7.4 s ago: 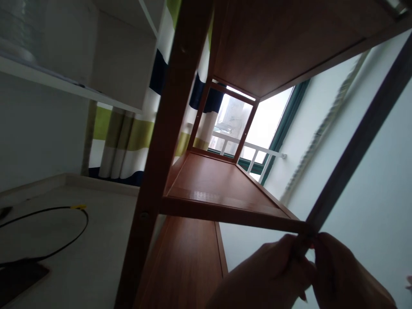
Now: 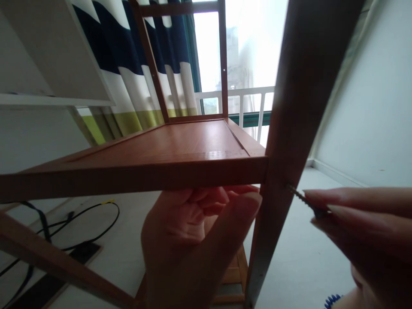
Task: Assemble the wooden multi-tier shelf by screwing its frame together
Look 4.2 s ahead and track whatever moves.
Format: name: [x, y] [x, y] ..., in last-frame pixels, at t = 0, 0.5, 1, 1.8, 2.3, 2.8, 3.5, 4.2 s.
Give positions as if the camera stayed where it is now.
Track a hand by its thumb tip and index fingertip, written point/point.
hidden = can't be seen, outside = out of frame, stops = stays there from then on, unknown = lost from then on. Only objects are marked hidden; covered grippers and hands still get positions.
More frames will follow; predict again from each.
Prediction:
metal screw: hidden hidden [287, 184] [305, 184] stops
left hand: [259, 190]/[246, 186] [280, 191]/[249, 154] [266, 187]/[246, 161] [259, 183]/[252, 160] [279, 192]/[261, 167] [282, 190]/[276, 178] outside outside/[141, 302]

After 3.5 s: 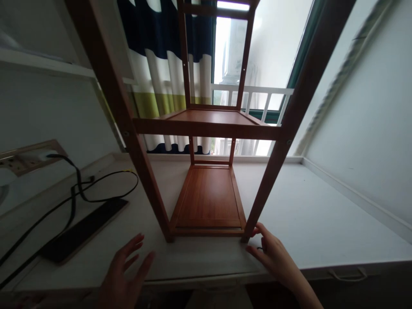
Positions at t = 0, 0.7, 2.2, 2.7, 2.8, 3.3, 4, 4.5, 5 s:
wooden multi-tier shelf: [211, 122] [216, 123] [199, 118] [207, 120] [209, 124] [211, 122] stops
left hand: [152, 253]/[141, 238] [165, 240]/[168, 233] [163, 246]/[168, 243] [170, 247]/[166, 239] [169, 248]/[161, 236] [216, 255]/[220, 245] [241, 237]/[245, 217] [239, 228]/[244, 216] [238, 227]/[244, 217]

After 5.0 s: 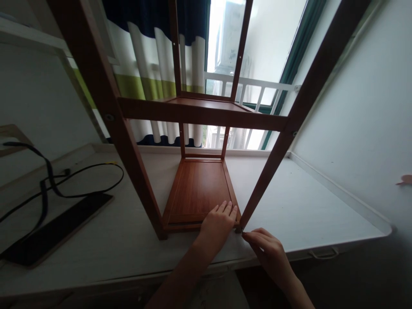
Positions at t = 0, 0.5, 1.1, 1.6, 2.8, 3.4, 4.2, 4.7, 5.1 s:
metal hex key: [243, 233] [244, 233] [244, 234] [244, 234] [254, 262] [251, 261] [266, 259] [254, 264] [252, 266]
left hand: [231, 218]/[237, 208] [230, 217]/[237, 208] [233, 229]/[239, 211] [230, 223]/[235, 215] [237, 292]/[244, 285] [242, 271]/[247, 263] [264, 272]/[271, 267] [239, 278]/[245, 273] [240, 277]/[241, 271]
right hand: [251, 239]/[241, 238] [250, 239]/[242, 238] [249, 239]/[248, 242] [248, 238]/[247, 242] [251, 266]/[251, 269] [256, 264]/[249, 273] [276, 280]/[269, 264] [257, 278]/[253, 274] [251, 272]/[245, 278]

